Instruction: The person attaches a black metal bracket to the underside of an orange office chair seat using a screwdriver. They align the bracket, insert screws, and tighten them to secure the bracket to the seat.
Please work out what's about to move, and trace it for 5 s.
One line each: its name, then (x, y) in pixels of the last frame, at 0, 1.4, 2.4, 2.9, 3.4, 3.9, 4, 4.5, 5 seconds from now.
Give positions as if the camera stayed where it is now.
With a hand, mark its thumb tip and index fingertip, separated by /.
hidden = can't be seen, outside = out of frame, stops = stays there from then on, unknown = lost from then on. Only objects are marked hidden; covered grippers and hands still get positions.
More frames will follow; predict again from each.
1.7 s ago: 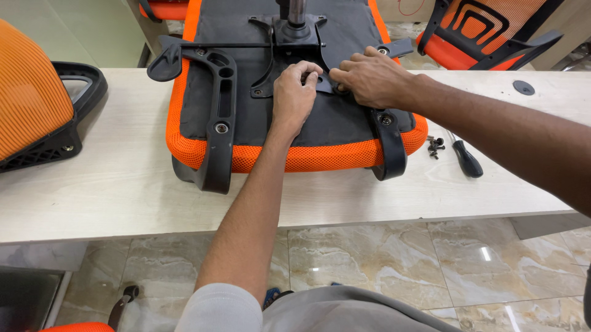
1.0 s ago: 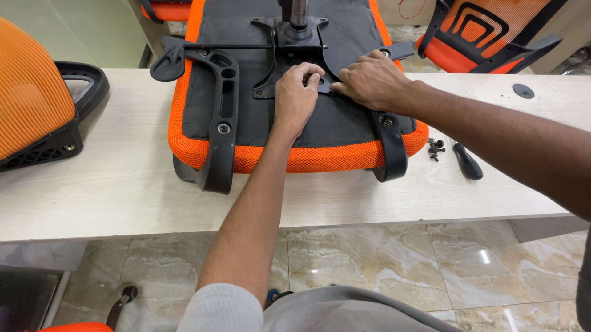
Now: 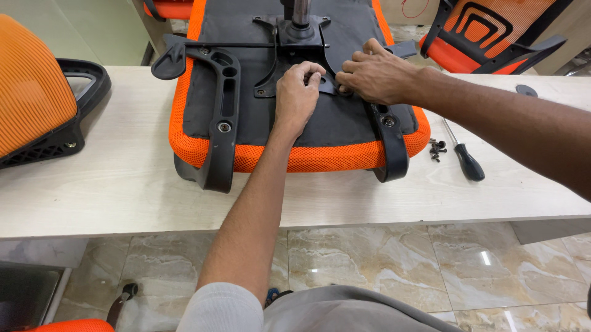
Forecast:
right hand: (342, 91)/(348, 85) (355, 88)/(349, 83) (342, 90)/(346, 85) (352, 86)/(343, 82) (342, 90)/(356, 89) (336, 90)/(358, 90) (339, 90)/(348, 81) (342, 94)/(347, 85) (334, 90)/(356, 89)

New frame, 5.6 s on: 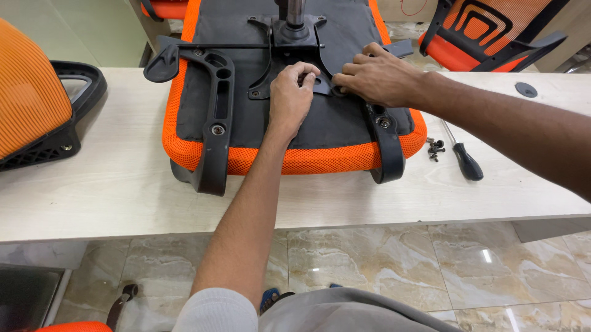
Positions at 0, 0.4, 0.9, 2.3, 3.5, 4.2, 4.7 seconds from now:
black-handled screwdriver: (462, 152) (462, 152) (462, 152) (450, 154) (444, 11) outside outside
left hand: (314, 73)/(317, 71) (313, 74)/(316, 71) (313, 74)/(317, 72) (450, 169)/(448, 168) (392, 73)/(393, 66) (340, 51)/(341, 50) (343, 51)/(343, 50)
right hand: (345, 90)/(340, 84) (340, 95)/(346, 87) (338, 91)/(347, 85) (449, 176)/(460, 159) outside outside outside

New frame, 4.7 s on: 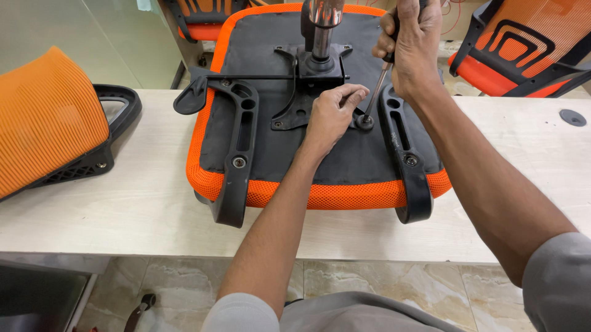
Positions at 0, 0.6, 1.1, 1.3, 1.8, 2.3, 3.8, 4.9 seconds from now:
black-handled screwdriver: (391, 51) (390, 44) (391, 44) (390, 47) (386, 45) (389, 41) (381, 42) (391, 43)
left hand: (364, 92)/(365, 89) (370, 104)/(379, 96) (374, 105)/(379, 99) (376, 105)/(379, 99) (376, 104)/(376, 108) (374, 101)/(374, 107) (371, 106)/(373, 103) (374, 108)/(375, 102)
right hand: outside/(404, 12) outside/(398, 0) outside outside outside/(382, 12) outside/(382, 2) (372, 47)/(372, 39) (376, 54)/(383, 41)

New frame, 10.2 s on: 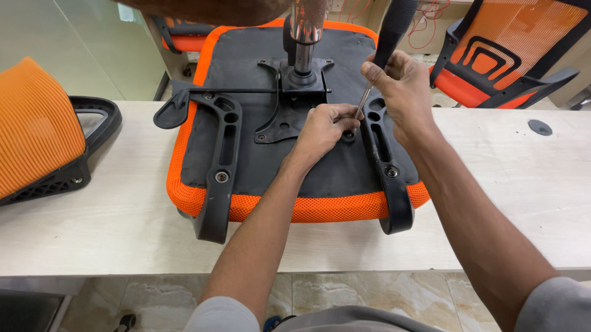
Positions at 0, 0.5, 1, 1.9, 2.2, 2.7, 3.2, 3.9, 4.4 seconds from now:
black-handled screwdriver: (377, 66) (373, 68) (361, 66) (360, 66) (361, 65) (364, 68) (362, 69) (354, 76) (359, 69)
left hand: (357, 123)/(361, 116) (356, 124)/(360, 119) (356, 124)/(356, 122) (353, 120)/(359, 118) (353, 120)/(357, 120) (352, 122)/(355, 125) (353, 123)/(354, 127) (355, 125)/(357, 123) (352, 124)/(355, 119)
right hand: (363, 67)/(367, 60) (369, 70)/(365, 62) (356, 72)/(353, 62) (360, 67)/(352, 60) (358, 72)/(351, 64) (363, 67)/(354, 65) (362, 66)/(351, 59) (355, 76)/(344, 79) (365, 67)/(349, 71)

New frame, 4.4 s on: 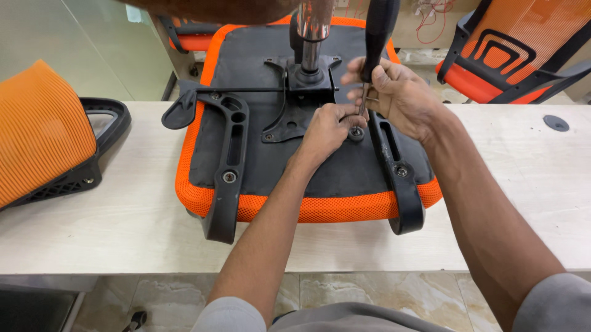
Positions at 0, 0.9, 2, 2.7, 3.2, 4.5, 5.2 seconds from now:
black-handled screwdriver: (370, 65) (373, 59) (373, 61) (370, 64) (378, 64) (372, 60) (380, 57)
right hand: (377, 62)/(360, 67) (376, 61)/(364, 65) (374, 60)/(358, 63) (373, 59)/(361, 67) (384, 63)/(365, 66) (367, 59)/(358, 66) (379, 50)/(369, 55)

